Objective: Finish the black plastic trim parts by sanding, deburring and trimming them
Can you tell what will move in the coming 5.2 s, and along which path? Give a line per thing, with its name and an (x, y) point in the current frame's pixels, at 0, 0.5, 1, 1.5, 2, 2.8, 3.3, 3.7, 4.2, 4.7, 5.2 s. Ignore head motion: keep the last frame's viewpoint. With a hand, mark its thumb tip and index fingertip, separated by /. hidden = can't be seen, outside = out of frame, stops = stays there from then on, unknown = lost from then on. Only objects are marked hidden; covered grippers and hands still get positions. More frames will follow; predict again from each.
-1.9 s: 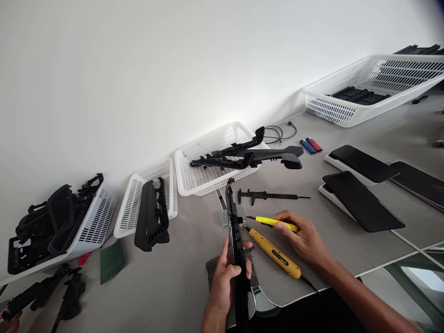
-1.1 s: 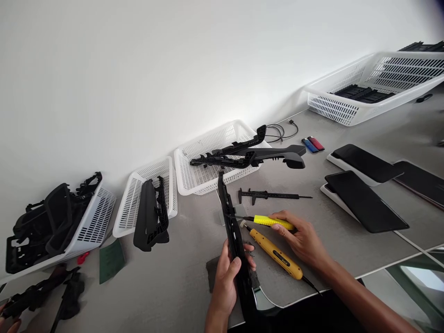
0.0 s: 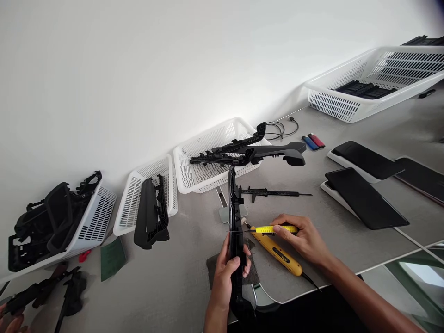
long black plastic trim part: (236, 239) (236, 238) (236, 239) (235, 243) (234, 244) (235, 243) (233, 216) (234, 215) (236, 216) (235, 222) (231, 224)
yellow utility knife: (271, 229) (270, 216) (272, 216) (271, 226) (268, 227) (270, 237) (269, 229) (270, 227) (274, 229) (276, 234) (278, 233)
left hand: (238, 255)/(238, 233) (238, 255)/(237, 232) (238, 255)/(236, 231) (237, 256)/(233, 228) (236, 256)/(232, 228) (237, 253)/(228, 228) (235, 229)/(225, 210) (235, 228)/(227, 209) (233, 227)/(226, 208) (226, 222)/(235, 213) (221, 222)/(233, 210)
right hand: (271, 224)/(271, 232) (274, 217)/(270, 216) (274, 217)/(270, 219) (272, 221)/(271, 227) (272, 221)/(273, 229) (269, 246)/(261, 237) (266, 236)/(259, 228) (268, 235)/(261, 224) (269, 236)/(263, 224) (274, 235)/(267, 231) (277, 234)/(271, 229)

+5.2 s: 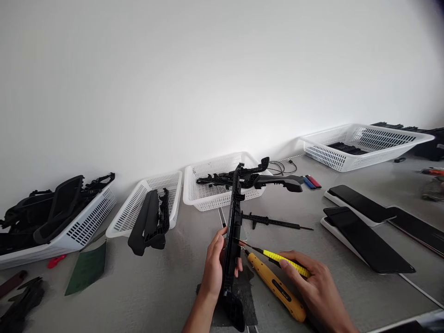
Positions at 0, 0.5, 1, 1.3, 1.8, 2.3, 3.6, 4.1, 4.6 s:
long black plastic trim part: (232, 240) (224, 236) (221, 236) (221, 236) (222, 235) (226, 236) (211, 237) (211, 238) (220, 240)
yellow utility knife: (280, 260) (278, 267) (274, 269) (273, 269) (273, 271) (274, 279) (274, 276) (276, 280) (276, 290)
left hand: (223, 233)/(234, 228) (214, 231)/(223, 224) (210, 233)/(220, 224) (209, 235)/(220, 226) (205, 235)/(221, 224) (201, 237)/(225, 224) (199, 238)/(208, 222) (198, 237)/(208, 221) (213, 230)/(222, 223)
right hand: (279, 259)/(272, 257) (275, 266)/(269, 265) (272, 269)/(267, 266) (272, 272)/(266, 268) (272, 275)/(266, 271) (272, 279)/(267, 275) (274, 277)/(268, 272) (275, 281)/(269, 279) (274, 288)/(271, 289)

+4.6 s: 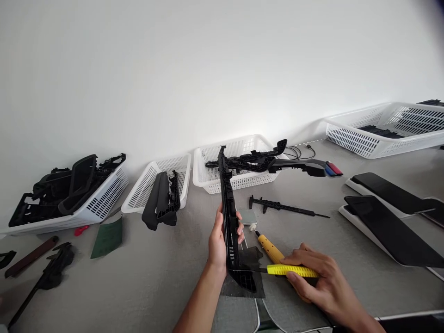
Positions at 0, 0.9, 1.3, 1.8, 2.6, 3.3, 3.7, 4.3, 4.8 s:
long black plastic trim part: (230, 220) (222, 216) (216, 215) (221, 216) (210, 197) (211, 238) (231, 256) (244, 256) (229, 232)
yellow utility knife: (284, 270) (286, 277) (285, 274) (287, 262) (293, 250) (297, 232) (300, 231) (287, 233) (257, 188)
left hand: (223, 210)/(231, 205) (219, 210)/(224, 206) (214, 208)/(220, 207) (218, 209)/(224, 208) (211, 209)/(223, 200) (220, 211)/(226, 227) (241, 232)/(240, 207) (245, 219)/(257, 234) (221, 195)/(233, 203)
right hand: (283, 268)/(279, 268) (284, 274)/(282, 273) (284, 272)/(283, 275) (288, 261)/(284, 261) (291, 250)/(288, 250) (298, 236)/(295, 228) (304, 236)/(298, 230) (291, 238)/(282, 233) (254, 189)/(258, 195)

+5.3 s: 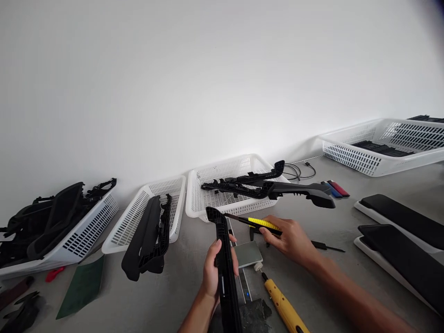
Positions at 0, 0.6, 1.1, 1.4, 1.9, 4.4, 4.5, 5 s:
long black plastic trim part: (226, 273) (225, 276) (225, 279) (226, 280) (227, 279) (229, 288) (229, 288) (235, 269)
yellow utility knife: (259, 223) (260, 226) (260, 231) (261, 230) (259, 235) (260, 264) (258, 260) (262, 236)
left hand: (219, 237)/(235, 242) (219, 238)/(238, 243) (221, 237)/(239, 243) (222, 238)/(236, 237) (221, 237)/(236, 230) (213, 234)/(224, 231) (212, 232)/(224, 230) (222, 238)/(237, 241)
right hand: (261, 227)/(261, 229) (261, 230)/(258, 230) (261, 233)/(260, 235) (262, 234)/(263, 236) (261, 238)/(262, 241) (257, 266)/(275, 272) (256, 263)/(274, 269) (259, 235)/(275, 248)

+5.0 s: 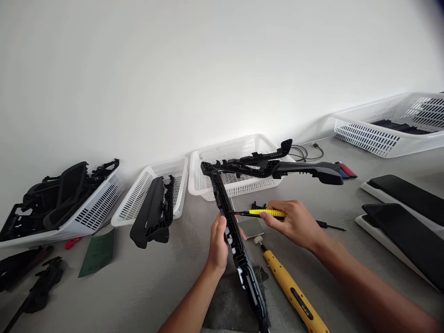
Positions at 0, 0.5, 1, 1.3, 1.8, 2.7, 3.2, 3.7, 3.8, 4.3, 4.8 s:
long black plastic trim part: (235, 240) (233, 239) (232, 238) (231, 238) (231, 237) (228, 236) (228, 235) (228, 235) (228, 234) (226, 214) (224, 213)
yellow utility knife: (262, 213) (265, 214) (264, 214) (265, 214) (264, 216) (261, 228) (256, 234) (258, 234) (257, 233) (261, 218) (258, 222)
left hand: (223, 214)/(238, 218) (222, 213)/(235, 226) (222, 212)/(237, 224) (222, 213)/(238, 222) (221, 212)/(237, 222) (218, 210)/(227, 225) (217, 209)/(226, 228) (217, 209)/(226, 227) (217, 209)/(226, 228) (218, 212)/(231, 226) (213, 213)/(230, 227)
right hand: (259, 212)/(275, 223) (262, 214)/(275, 223) (261, 214)/(269, 221) (261, 214)/(271, 222) (261, 216)/(270, 223) (258, 230)/(276, 235) (254, 236)/(268, 243) (255, 235)/(272, 240) (256, 235)/(273, 241) (257, 218)/(270, 226) (256, 225)/(262, 224)

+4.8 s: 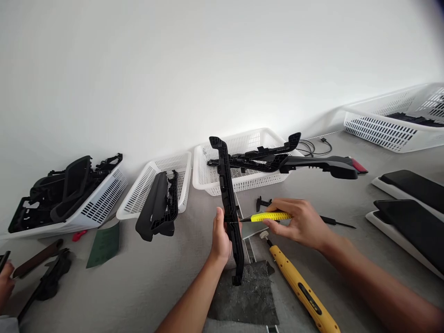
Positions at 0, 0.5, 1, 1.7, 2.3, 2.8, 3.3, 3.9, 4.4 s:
long black plastic trim part: (230, 207) (234, 187) (232, 184) (231, 179) (235, 167) (234, 167) (238, 162) stops
yellow utility knife: (265, 216) (270, 204) (270, 206) (269, 214) (272, 202) (271, 203) (273, 204) stops
left hand: (219, 206)/(236, 221) (234, 208)/(237, 223) (230, 206)/(238, 219) (227, 204)/(234, 218) (229, 209)/(245, 222) (231, 212)/(242, 230) (233, 211)/(237, 232) stops
right hand: (263, 219)/(269, 218) (266, 205)/(268, 208) (267, 208)/(271, 211) (264, 214)/(272, 219) (269, 203)/(275, 211) (267, 203)/(274, 212) (271, 202)/(276, 210) (270, 205)/(278, 213) (267, 208)/(274, 212)

